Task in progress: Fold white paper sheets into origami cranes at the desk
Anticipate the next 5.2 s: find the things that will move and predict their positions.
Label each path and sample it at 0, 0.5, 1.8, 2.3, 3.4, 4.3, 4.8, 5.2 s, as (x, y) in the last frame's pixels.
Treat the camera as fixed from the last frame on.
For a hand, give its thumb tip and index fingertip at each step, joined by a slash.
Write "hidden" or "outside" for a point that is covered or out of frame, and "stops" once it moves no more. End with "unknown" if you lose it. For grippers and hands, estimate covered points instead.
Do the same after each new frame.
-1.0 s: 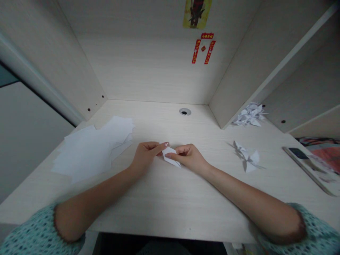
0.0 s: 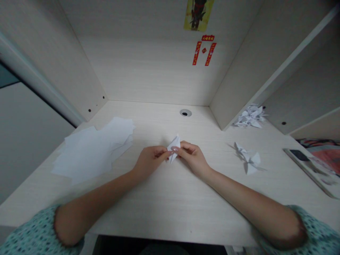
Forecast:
left hand: (173, 152)/(168, 161) (175, 158)/(167, 167) (168, 146)/(169, 152) (168, 147)/(169, 152) (170, 149)/(169, 138) (171, 151)/(171, 147) stops
right hand: (174, 149)/(172, 153) (174, 149)/(174, 151) (175, 154)/(181, 128) (184, 138)/(181, 132) (174, 153)/(173, 139) (175, 151)/(172, 146) stops

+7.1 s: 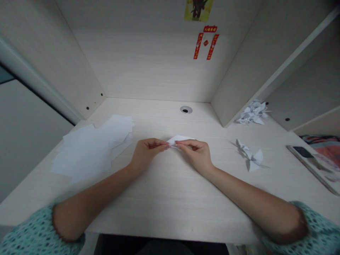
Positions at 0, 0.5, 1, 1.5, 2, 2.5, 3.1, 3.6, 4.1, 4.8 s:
left hand: (170, 146)/(168, 145) (169, 146)/(168, 144) (170, 146)/(168, 143) (171, 147)/(170, 138) (169, 145)/(167, 137) (169, 143)/(168, 136) (169, 143)/(166, 134) (174, 147)/(173, 147) (172, 146)/(173, 146) (173, 149)/(176, 148)

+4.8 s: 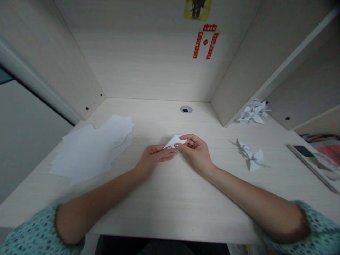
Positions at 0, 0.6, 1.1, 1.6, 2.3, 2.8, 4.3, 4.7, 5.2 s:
partly folded white origami paper: (175, 142) (177, 140) (176, 150) (170, 141) stops
left hand: (174, 149)/(176, 148) (174, 150)/(178, 149) (173, 149)/(175, 149) (169, 143)/(164, 146) (171, 147)/(162, 130) (170, 149)/(170, 140) (169, 146)/(169, 144) stops
right hand: (177, 145)/(180, 140) (183, 139)/(187, 138) (182, 145)/(178, 138) (175, 149)/(175, 138) (173, 150)/(172, 141) (174, 148)/(172, 145) (176, 147)/(175, 144) stops

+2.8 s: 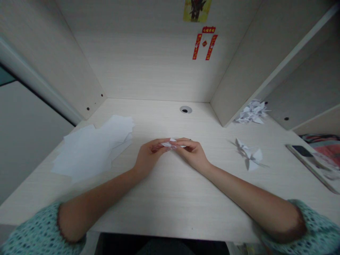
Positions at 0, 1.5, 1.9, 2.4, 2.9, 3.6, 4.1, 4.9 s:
right hand: (174, 148)/(171, 144) (175, 147)/(175, 143) (175, 146)/(175, 144) (175, 147)/(174, 144) (175, 146)/(175, 143) (176, 146)/(175, 142) (176, 146)/(176, 142) (177, 144)/(176, 139)

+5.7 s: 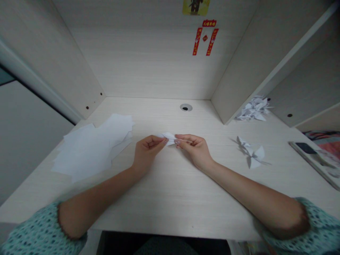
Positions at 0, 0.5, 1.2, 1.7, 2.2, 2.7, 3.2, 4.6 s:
left hand: (168, 141)/(166, 141) (170, 144)/(165, 142) (171, 144)/(159, 137) (169, 141)/(161, 134) (168, 142)/(164, 133) (172, 145)/(165, 132) (171, 146)/(167, 137) (172, 145)/(166, 138)

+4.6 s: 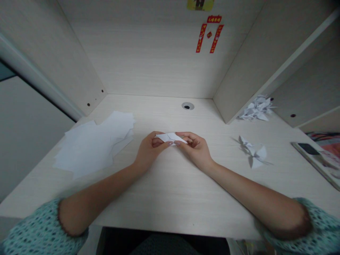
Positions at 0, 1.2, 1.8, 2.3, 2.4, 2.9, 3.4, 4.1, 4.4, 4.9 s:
left hand: (173, 144)/(167, 137) (171, 142)/(166, 135) (172, 144)/(169, 136) (172, 142)/(170, 143) (171, 141)/(169, 142) (167, 136)/(168, 142) (169, 140)/(157, 121) (171, 144)/(173, 137) (172, 144)/(173, 140) (171, 143)/(173, 141)
right hand: (176, 143)/(175, 135) (176, 143)/(175, 134) (176, 141)/(175, 145) (176, 143)/(175, 146) (176, 143)/(175, 145) (175, 144)/(175, 148) (179, 141)/(179, 136) (176, 146)/(175, 141) stops

